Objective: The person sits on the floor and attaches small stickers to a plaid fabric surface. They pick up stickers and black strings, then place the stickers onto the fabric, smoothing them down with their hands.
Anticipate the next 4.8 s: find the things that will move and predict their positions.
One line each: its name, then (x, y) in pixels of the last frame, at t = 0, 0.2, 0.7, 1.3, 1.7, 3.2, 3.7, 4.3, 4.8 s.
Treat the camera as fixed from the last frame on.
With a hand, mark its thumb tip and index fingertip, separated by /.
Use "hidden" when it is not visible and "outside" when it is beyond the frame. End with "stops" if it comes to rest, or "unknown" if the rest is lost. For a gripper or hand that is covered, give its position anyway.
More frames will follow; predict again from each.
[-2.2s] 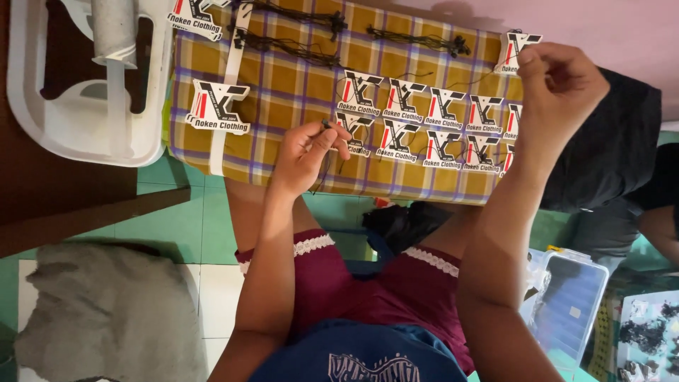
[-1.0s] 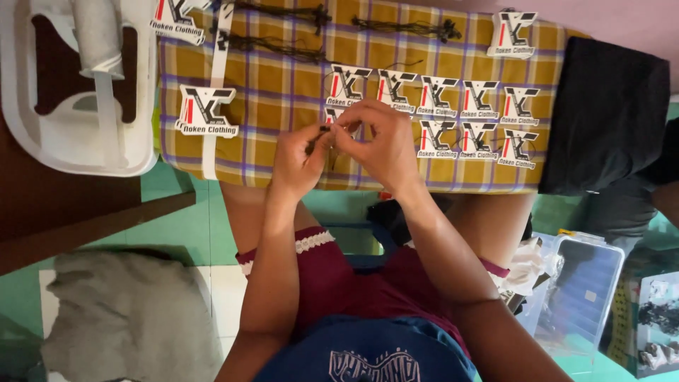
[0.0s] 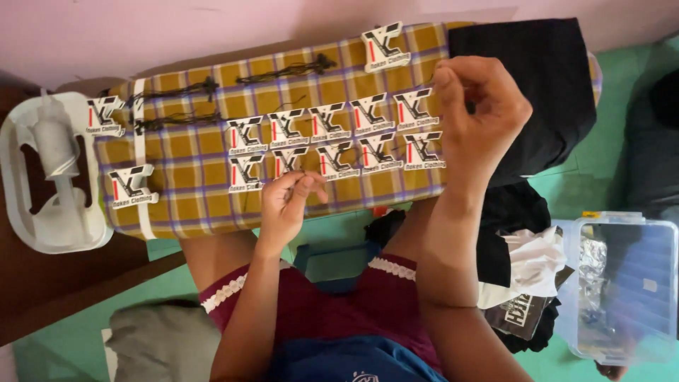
white Noken Clothing tag: (246, 173) (246, 173) (246, 173) (246, 173) (246, 173) (244, 177) (244, 180) (240, 186) (239, 182)
thin black string: (371, 129) (394, 122) (420, 101) (430, 103) (424, 105) stops
thin black string: (247, 189) (247, 189) hidden hidden hidden (255, 176) (261, 173) (259, 168) (254, 170)
left hand: (311, 181)/(326, 182) (346, 166)/(361, 165) (403, 89)/(409, 83) (367, 105)/(365, 76) (231, 165)/(224, 161) (254, 182)/(229, 171) (264, 180)/(250, 169) (250, 182)/(249, 174) (250, 185)/(249, 173)
right hand: (444, 66)/(443, 71) (452, 67)/(451, 65) (436, 95)/(438, 90) (447, 90)/(448, 86) (440, 96)/(443, 84) (260, 181)/(255, 182) (256, 179)/(260, 177) (259, 174)/(260, 171) (251, 173)/(255, 168)

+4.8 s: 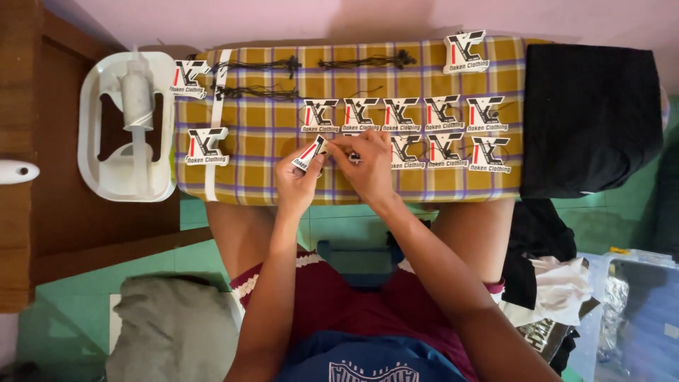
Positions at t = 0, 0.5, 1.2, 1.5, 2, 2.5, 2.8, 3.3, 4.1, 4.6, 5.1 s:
white Noken Clothing tag: (310, 155) (308, 154) (306, 158) (308, 154) (304, 155) (300, 164) (296, 161) (277, 161) (294, 173) (289, 175) (287, 177)
thin black string: (326, 146) (327, 148) (328, 153) (328, 153) (322, 162) (323, 176) (329, 176) (315, 183) (293, 202) stops
left hand: (322, 159)/(323, 147) (324, 158)/(321, 144) (320, 158)/(324, 146) (319, 154)/(317, 145) (317, 155)/(311, 150) (314, 164)/(298, 156) (307, 159)/(290, 149) (287, 160)/(267, 148) (295, 168)/(298, 157) (293, 170)/(295, 162) (284, 161)/(286, 160)
right hand: (328, 146)/(333, 143) (332, 145)/(333, 142) (327, 144)/(336, 142) (329, 149)/(331, 144) (321, 160)/(328, 155) (321, 179)/(323, 175) (331, 181)/(332, 177) (331, 195)/(331, 191) (301, 224)/(304, 225) (313, 221)/(314, 220) (351, 169)/(352, 163)

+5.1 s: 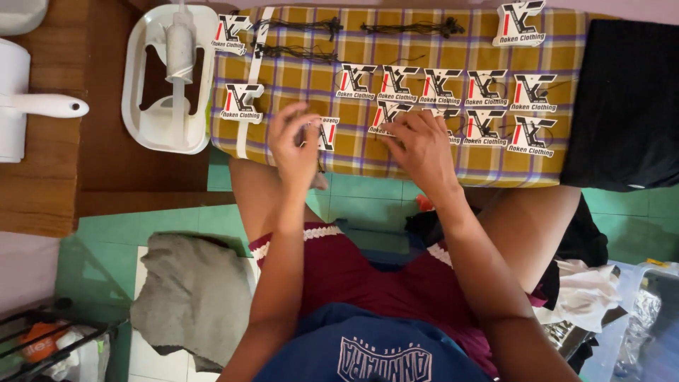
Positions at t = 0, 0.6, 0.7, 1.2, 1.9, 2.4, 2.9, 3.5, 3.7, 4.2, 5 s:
white Noken Clothing tag: (389, 117) (389, 117) (389, 117) (394, 119) (395, 119) (393, 124) (382, 136) (382, 125) (383, 132) (372, 133) (298, 120)
thin black string: (386, 123) (379, 133) (392, 132) (419, 125) (424, 115) (406, 122) (400, 127) (392, 134) (397, 142) (397, 141) (328, 165)
left hand: (315, 120)/(318, 118) (369, 116)/(374, 113) (380, 118)/(376, 115) (401, 136)/(378, 115) (393, 127)/(376, 116) (397, 131)/(398, 118) (395, 136)/(400, 115) (384, 131)/(374, 113) (383, 132)/(371, 118) (372, 131)/(359, 121) (314, 113)/(307, 102)
right hand: (382, 135)/(384, 129) (384, 137)/(383, 139) (398, 130)/(390, 132) (451, 114)/(439, 113) (444, 107)/(439, 113) (413, 124)/(411, 126) (407, 117)/(411, 120) (394, 135)/(398, 129) (395, 145)/(402, 141) (403, 148)/(408, 140) (337, 188)/(338, 177)

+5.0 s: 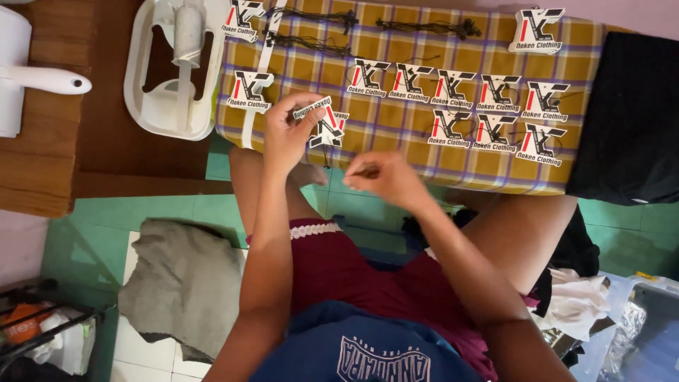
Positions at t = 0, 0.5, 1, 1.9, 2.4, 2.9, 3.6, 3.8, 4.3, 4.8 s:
white Noken Clothing tag: (314, 115) (332, 128) (331, 130) (331, 131) stops
white Noken Clothing tag: (450, 127) (450, 127) (450, 127) (450, 127) (450, 127) (453, 129) (425, 149) (420, 147) (403, 141) (433, 131)
thin black string: (446, 128) (446, 128) (446, 128) (446, 128) (446, 128) (432, 138) (413, 151) (410, 149) (388, 133) (432, 131)
left hand: (328, 109)/(322, 97) (335, 111)/(335, 108) (338, 117)/(336, 113) (336, 117)/(335, 114) (338, 120)/(337, 118) (337, 117)/(337, 112) (311, 101)/(319, 115) (370, 124)/(367, 136) (380, 139)/(401, 125) (429, 142)/(417, 115)
right hand: (345, 186)/(346, 175) (322, 181)/(326, 176) (326, 185)/(332, 178) (327, 169)/(316, 179) (320, 188)/(326, 179) (435, 146)/(438, 134) (412, 167)/(416, 168) (407, 152)/(411, 148) (394, 144)/(397, 140) (437, 121)/(436, 114)

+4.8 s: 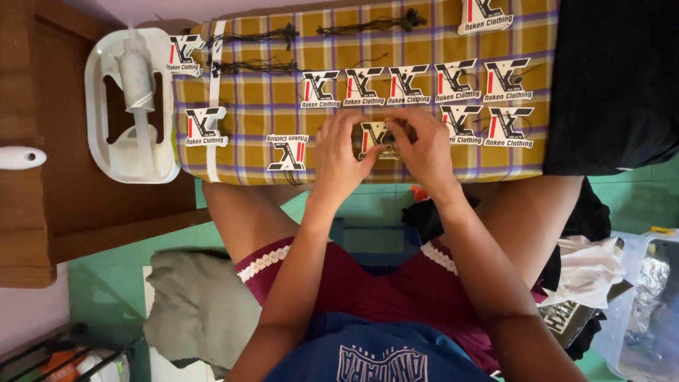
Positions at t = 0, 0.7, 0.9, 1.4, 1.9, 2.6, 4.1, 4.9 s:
white Noken Clothing tag: (378, 140) (390, 139) (386, 139) (372, 133) (369, 133) (365, 134) (335, 125) (349, 130)
thin black string: (386, 134) (393, 124) (393, 124) (389, 131) (385, 134) (383, 130) (370, 135) (361, 137)
left hand: (385, 146)/(366, 120) (391, 161)/(388, 117) (397, 165)/(390, 115) (372, 143)/(382, 120) (376, 145)/(378, 128) (368, 139)/(379, 124) (328, 123)/(334, 115) (342, 128)/(350, 126)
right hand: (388, 124)/(385, 117) (394, 120)/(398, 118) (395, 123)/(398, 120) (395, 122)/(398, 118) (389, 125)/(390, 126) (384, 125)/(391, 117) (378, 142)/(380, 138) (362, 150)/(368, 112)

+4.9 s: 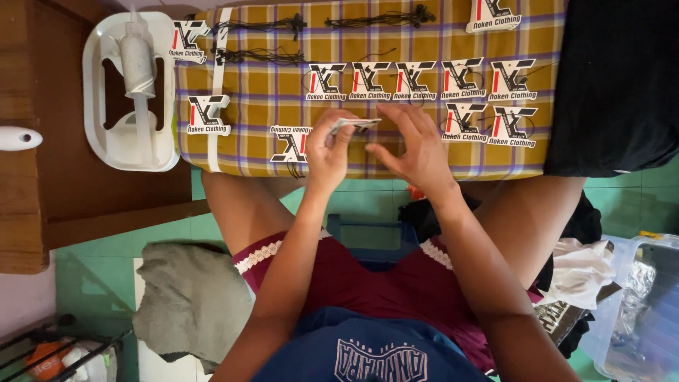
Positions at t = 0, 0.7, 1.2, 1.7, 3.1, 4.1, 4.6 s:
white Noken Clothing tag: (355, 124) (351, 124) (355, 126) (349, 125) (301, 135) (288, 142) (286, 144)
thin black string: (368, 132) (371, 142) (375, 131) (371, 138) (332, 160) (293, 178) (282, 173)
left hand: (349, 122)/(357, 120) (347, 122)/(349, 120) (348, 120)/(351, 117) (349, 122)/(350, 113) (309, 128)/(302, 114) (287, 128)/(287, 125) (285, 132)/(285, 129)
right hand: (369, 144)/(376, 107) (371, 149)/(381, 141) (385, 129)/(374, 116) (375, 140)/(372, 138) (346, 178)/(342, 173) (296, 195)/(297, 195) (304, 171)/(306, 165)

